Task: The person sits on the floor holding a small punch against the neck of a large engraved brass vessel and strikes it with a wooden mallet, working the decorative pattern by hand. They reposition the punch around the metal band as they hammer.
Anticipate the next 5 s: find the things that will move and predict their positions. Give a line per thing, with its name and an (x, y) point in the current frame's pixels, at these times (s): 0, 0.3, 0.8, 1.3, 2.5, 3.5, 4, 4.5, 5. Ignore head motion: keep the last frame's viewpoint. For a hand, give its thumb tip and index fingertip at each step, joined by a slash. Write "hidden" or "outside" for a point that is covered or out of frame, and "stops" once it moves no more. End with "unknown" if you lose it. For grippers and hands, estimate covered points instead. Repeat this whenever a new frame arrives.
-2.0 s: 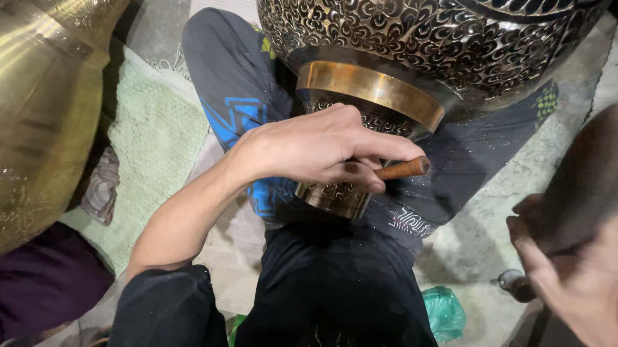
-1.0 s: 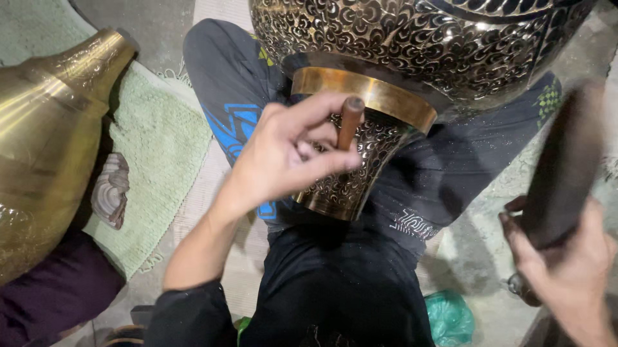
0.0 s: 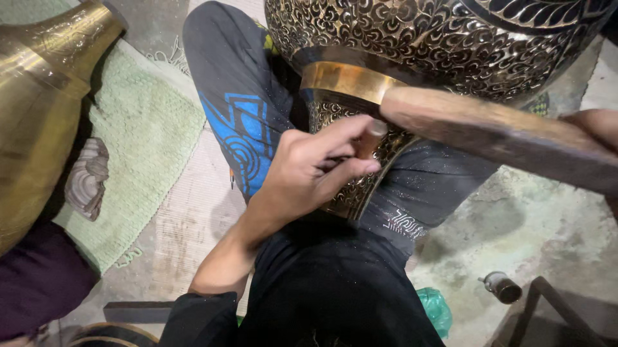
small orange-handled metal punch: (370, 142) (370, 143) (378, 140) (385, 139) (375, 141) (354, 138) (341, 129) (334, 126) (337, 130)
flat wooden mallet stick: (507, 137) (542, 87) (540, 108) (548, 103) (587, 74) (512, 183) (479, 126) (424, 121) (425, 138)
left hand: (374, 167)/(375, 120) (376, 167)/(372, 120) (383, 164)/(379, 119) (387, 167)/(385, 122) (380, 163)/(379, 123) (363, 160)/(363, 121) (344, 150)/(346, 115) (338, 145)/(339, 106) (342, 147)/(343, 111)
right hand: (542, 187)/(570, 152) (551, 189)/(579, 158) (558, 185)/(587, 160) (568, 181)/(595, 162) (562, 173)/(584, 171) (434, 181)/(451, 180) (472, 172)/(492, 175) (482, 187)/(492, 162) (476, 181)/(499, 151)

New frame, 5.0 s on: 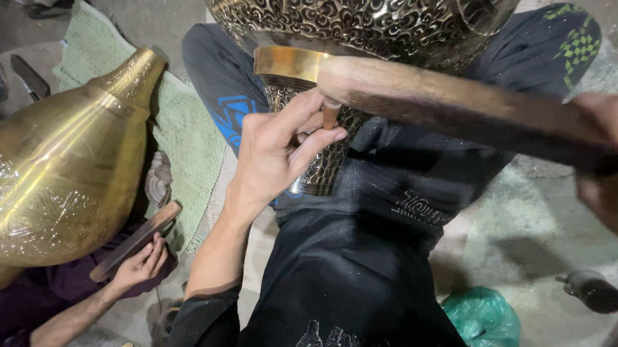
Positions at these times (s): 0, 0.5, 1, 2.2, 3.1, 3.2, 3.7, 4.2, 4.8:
small orange-handled metal punch: (330, 116) (331, 111) (334, 114) (332, 106) (320, 129) (317, 130) (312, 120) (316, 127) (318, 126)
flat wooden mallet stick: (468, 111) (515, 71) (479, 104) (469, 83) (510, 61) (548, 73) (449, 89) (448, 129) (455, 133)
left hand: (340, 132)/(330, 95) (340, 133)/(330, 91) (343, 133)/(331, 92) (338, 123)/(333, 83) (330, 143)/(322, 113) (327, 140)/(319, 113) (323, 136)/(312, 110) (328, 138)/(315, 119) (328, 140)/(319, 108)
right hand: (545, 155)/(573, 112) (550, 153)/(578, 112) (554, 150)/(583, 111) (554, 134)/(581, 95) (538, 143)/(558, 108) (535, 145)/(554, 112) (523, 166)/(534, 123) (544, 183)/(540, 126) (542, 187)/(540, 146)

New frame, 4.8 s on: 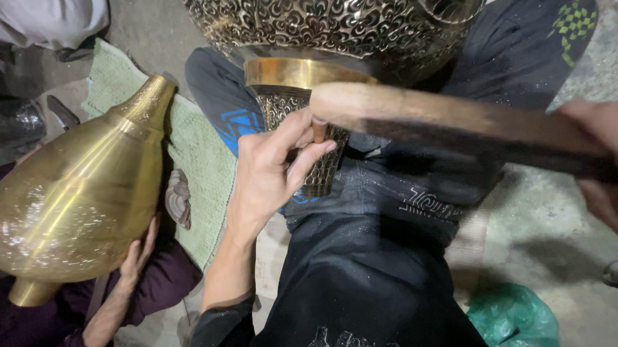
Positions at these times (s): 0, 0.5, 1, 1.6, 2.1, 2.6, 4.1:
small orange-handled metal punch: (319, 131) (321, 126) (306, 126) (310, 124) (323, 141) (330, 138) (333, 135)
flat wooden mallet stick: (464, 125) (472, 96) (480, 91) (480, 130) outside (523, 85) (464, 133)
left hand: (330, 143)/(318, 113) (331, 143)/(320, 107) (322, 138)/(306, 108) (320, 134)/(309, 105) (331, 159)/(326, 127) (334, 156)/(330, 118) (337, 155)/(335, 118)
right hand: (564, 172)/(557, 129) (567, 167)/(555, 128) (573, 140)/(571, 101) (582, 154)/(566, 113) (548, 151)/(566, 145) (519, 165)/(540, 128) (535, 188)/(535, 147)

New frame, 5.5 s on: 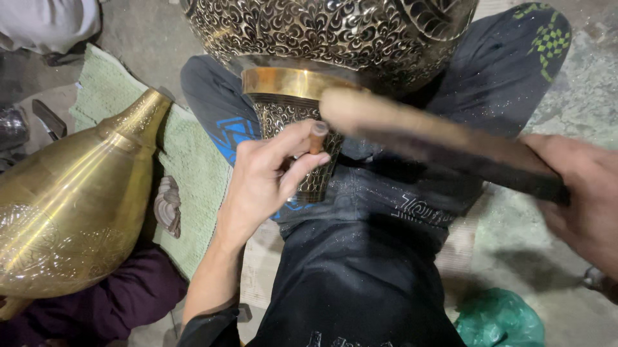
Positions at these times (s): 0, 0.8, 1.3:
small orange-handled metal punch: (318, 140) (327, 151) (329, 150)
flat wooden mallet stick: (444, 145) (464, 120) (447, 161)
left hand: (324, 158)/(316, 127) (330, 173)/(329, 142) (331, 172)/(332, 141)
right hand: (532, 187)/(520, 151) (504, 202)/(508, 157) (515, 208)/(511, 162)

